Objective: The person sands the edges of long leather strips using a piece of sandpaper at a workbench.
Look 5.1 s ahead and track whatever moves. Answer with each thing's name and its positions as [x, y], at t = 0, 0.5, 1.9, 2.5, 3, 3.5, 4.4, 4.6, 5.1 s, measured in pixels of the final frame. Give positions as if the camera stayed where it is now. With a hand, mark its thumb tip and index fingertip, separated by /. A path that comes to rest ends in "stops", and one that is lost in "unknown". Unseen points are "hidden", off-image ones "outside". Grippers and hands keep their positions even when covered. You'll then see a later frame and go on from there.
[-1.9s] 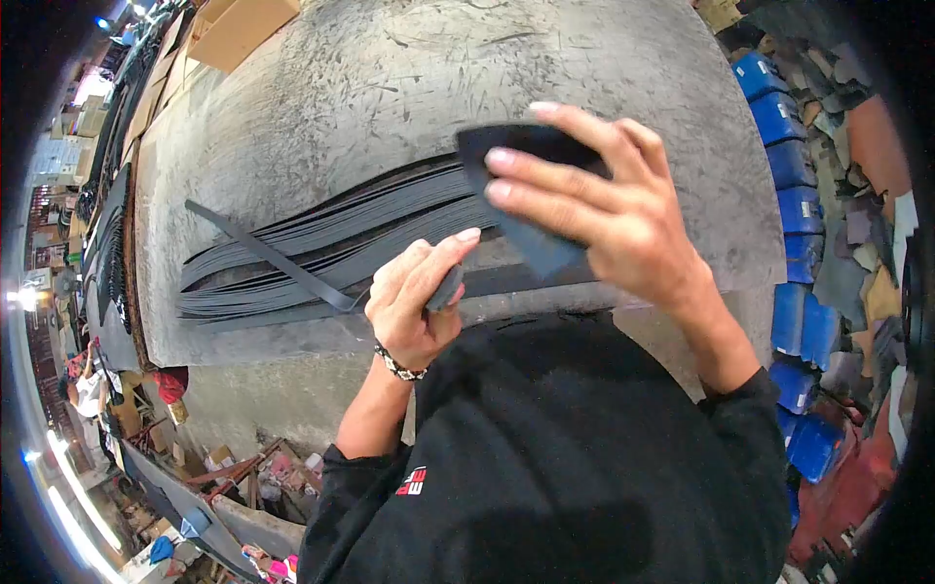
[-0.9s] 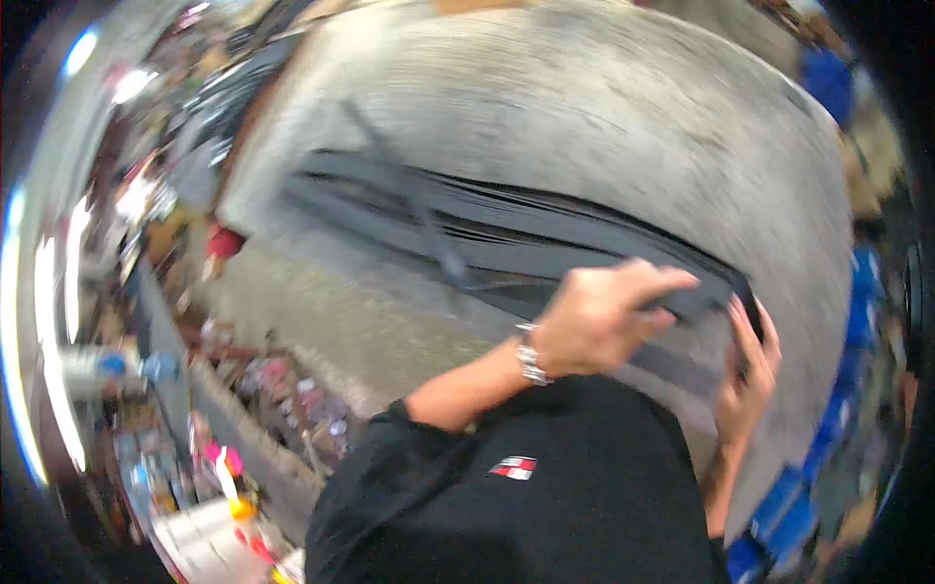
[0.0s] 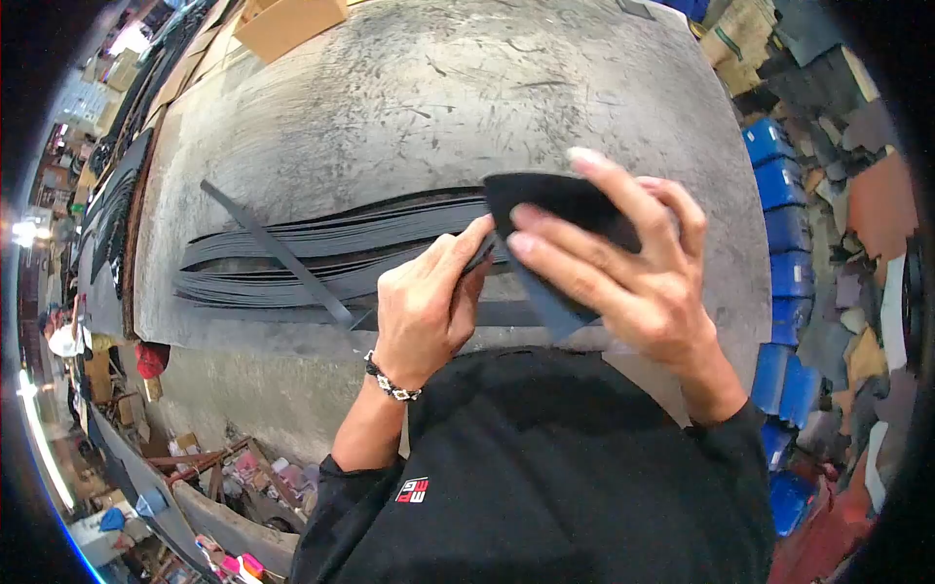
sandpaper sheet with dark backing: [558, 241] [524, 283] [583, 232] [558, 290] [647, 221] [626, 249] [595, 256] [599, 248] [611, 249]
long black leather strip: [348, 318] [365, 314] [374, 314] [374, 310] [370, 308] [375, 308] [372, 309] [373, 308] [374, 300]
left hand: [481, 266]/[488, 217] [485, 274]/[491, 242] [501, 292]/[504, 255] [494, 312]/[495, 280] [520, 311]/[519, 240] [514, 268]/[506, 228] [516, 293]/[515, 243] [516, 297]/[517, 249] [522, 305]/[527, 262]
right hand: [566, 272]/[530, 234] [550, 291]/[515, 265] [582, 268]/[551, 242] [571, 304]/[540, 279] [655, 254]/[621, 213] [636, 288]/[605, 243] [604, 269]/[574, 246] [602, 272]/[574, 251] [622, 261]/[592, 237]

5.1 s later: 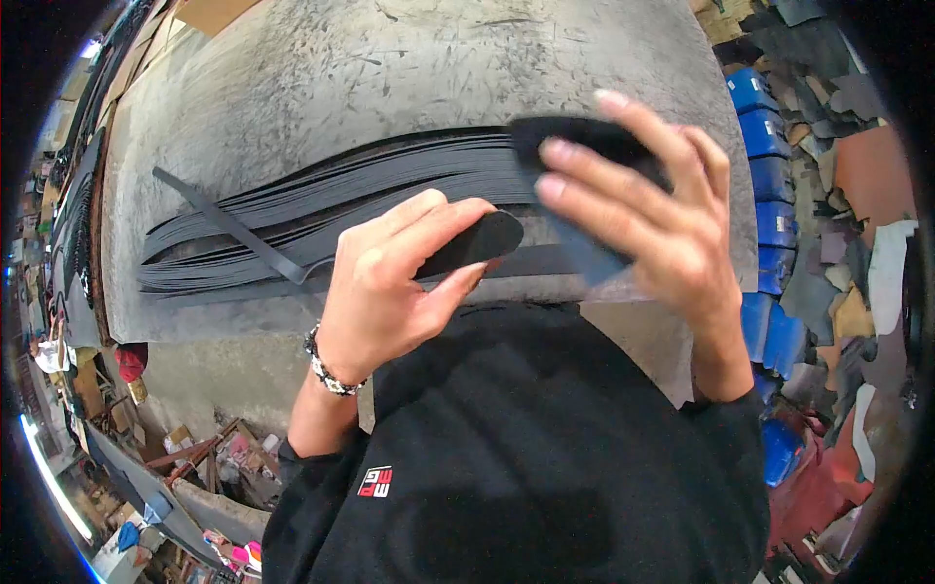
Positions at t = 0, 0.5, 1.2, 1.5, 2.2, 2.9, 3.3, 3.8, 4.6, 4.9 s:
sandpaper sheet with dark backing: [587, 190] [579, 169] [558, 139] [476, 226] [491, 244] [468, 239] [526, 130] [392, 196] [415, 158] [440, 62]
long black leather strip: [299, 276] [304, 275] [293, 280] [297, 276] [285, 257] [277, 242] [273, 218] [211, 222] [201, 247] [207, 249]
left hand: [479, 264]/[480, 210] [474, 261]/[476, 203] [421, 221]/[430, 169] [412, 221]/[436, 156] [416, 221]/[426, 186] [405, 219]/[407, 193] [340, 199]/[396, 199] [279, 189]/[333, 211] [283, 185]/[314, 237] [288, 185]/[314, 239]
right hand: [602, 205]/[563, 176] [597, 203]/[553, 173] [563, 174]/[519, 137] [507, 227]/[461, 198] [508, 260]/[462, 222] [489, 250]/[445, 209] [530, 173]/[493, 129] [403, 217]/[346, 197] [407, 156]/[346, 156] [430, 111]/[381, 83]

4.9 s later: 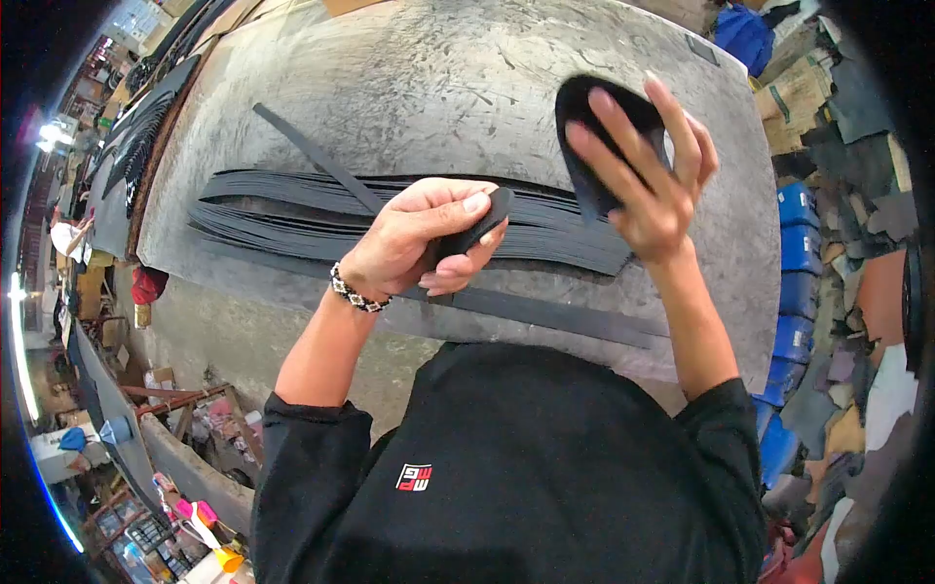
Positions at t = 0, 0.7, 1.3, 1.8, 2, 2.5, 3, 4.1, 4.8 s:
sandpaper sheet with dark backing: [606, 143] [630, 173] [658, 253] [648, 259] [682, 265] [684, 303] [690, 311] stops
long black leather strip: [373, 203] [385, 205] [435, 221] [467, 232] [461, 240] [474, 229] [485, 158] [417, 290] [464, 299]
left hand: [478, 185]/[476, 236] [489, 208]/[515, 227] [535, 254]/[546, 245] [544, 271]/[591, 275] [591, 306]/[619, 318] [652, 352]/[654, 343] [552, 259]/[552, 258] [241, 260]/[246, 252] [371, 282]/[387, 307]
right hand: [589, 176]/[564, 140] [631, 205]/[608, 161] [642, 272]/[648, 244] [636, 286]/[643, 259] [665, 292]/[676, 267] [668, 305]/[680, 292] [636, 323]/[623, 320] [635, 344]/[642, 334] [607, 346]/[618, 325]

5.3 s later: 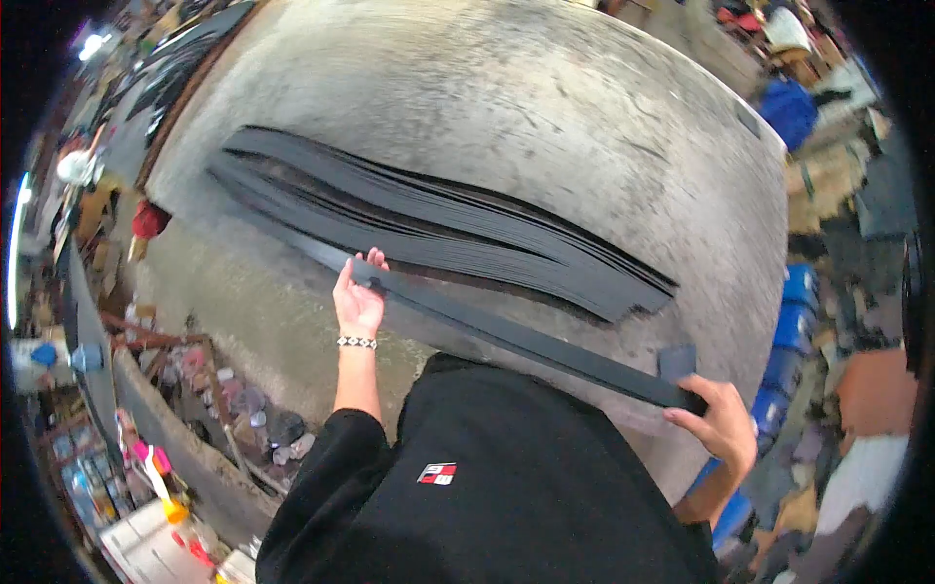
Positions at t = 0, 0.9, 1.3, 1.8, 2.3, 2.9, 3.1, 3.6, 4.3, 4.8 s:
long black leather strip: [460, 312] [430, 297] hidden hidden hidden hidden hidden hidden hidden hidden
thin stack of black leather strips: [460, 320] [439, 309] [424, 312] [448, 291] [410, 296] [455, 297] stops
large bundle of black leather strips: [446, 231] [446, 231] [434, 243] [443, 180] [483, 151] stops
long black leather strip: hidden hidden hidden hidden [378, 257] [437, 270] [462, 289] [493, 299] [554, 328] [572, 310]
left hand: [348, 261]/[361, 253] [291, 231]/[290, 231] [307, 203]/[307, 211] [336, 151]/[336, 158] [273, 207]/[276, 208] [396, 246]/[393, 217] [444, 298]/[445, 263] [487, 314]/[485, 282] [642, 326]/[648, 315] [675, 314]/[690, 304]
right hand: [666, 417]/[681, 392] [629, 371]/[641, 355] [569, 277]/[546, 293] [593, 221]/[583, 227] [535, 340]/[560, 318] [515, 292]/[533, 286] [628, 254]/[625, 261] [632, 234]/[622, 239] [663, 347]/[684, 341] [657, 359]/[690, 361]

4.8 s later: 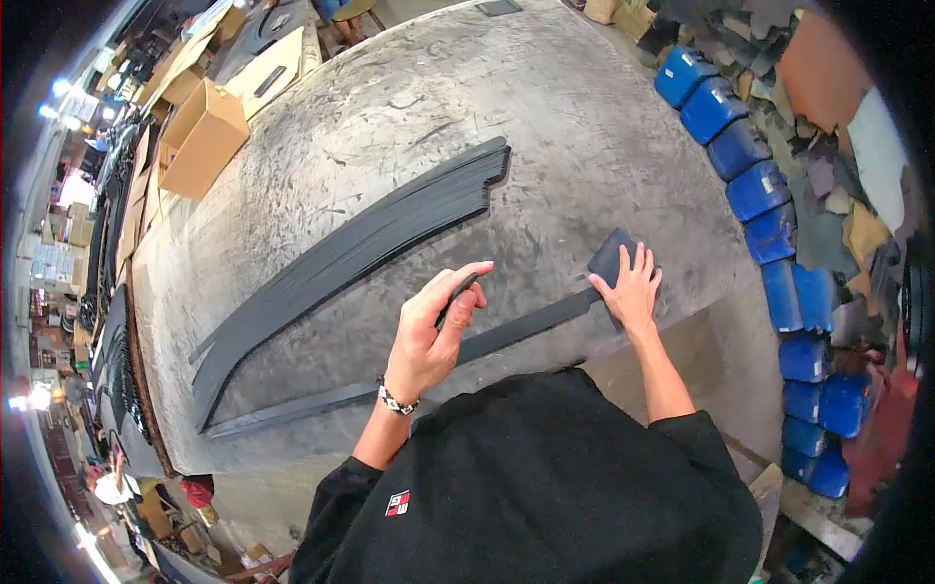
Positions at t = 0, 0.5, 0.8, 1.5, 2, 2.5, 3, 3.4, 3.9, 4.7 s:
sandpaper sheet with dark backing: [614, 258] [615, 252] [625, 261] [482, 301] [498, 301] [519, 250] [511, 312] [522, 281] [518, 307] [514, 271]
left hand: [474, 294]/[487, 265] [439, 287]/[451, 257] [426, 286]/[442, 252] [439, 307]/[452, 271] [464, 308]/[464, 267] [470, 308]/[469, 272] [472, 307]/[475, 276] [474, 304]/[478, 278] [478, 310]/[482, 277] [463, 314]/[464, 282]
right hand: [594, 277]/[627, 247] [604, 263]/[629, 244] [620, 260]/[630, 238] [517, 272]/[454, 252] [512, 315]/[471, 294] [533, 283]/[497, 262] [538, 307]/[500, 289] [544, 292]/[507, 273] [541, 306]/[502, 285] [528, 287]/[490, 274]

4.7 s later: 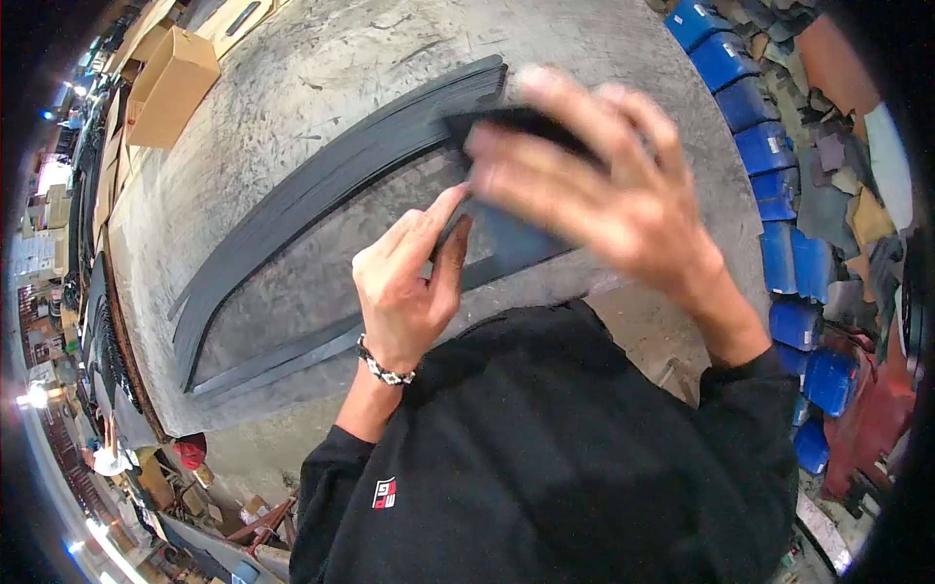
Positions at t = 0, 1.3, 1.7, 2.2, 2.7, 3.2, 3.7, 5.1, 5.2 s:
sandpaper sheet with dark backing: [523, 182] [557, 143] [531, 183] [538, 182] [514, 234] [522, 162] [572, 143] [545, 157] [560, 138]
long black leather strip: [348, 324] [361, 326] [358, 323] [357, 327] [352, 328] [348, 330] [324, 337] [368, 322] [367, 321]
left hand: [455, 239]/[457, 197] [464, 246]/[477, 194] [460, 240]/[470, 191] [459, 250]/[467, 207] [452, 259]/[455, 222] [446, 261]/[450, 224] [381, 229]/[403, 198] [477, 212]/[479, 181] [475, 215]/[478, 184]
right hand: [541, 204]/[492, 184] [558, 196]/[511, 160] [549, 201]/[502, 173] [544, 218]/[500, 193] [533, 235]/[482, 209] [525, 205]/[479, 185] [594, 180]/[541, 137] [553, 185]/[513, 154] [559, 172]/[523, 139]

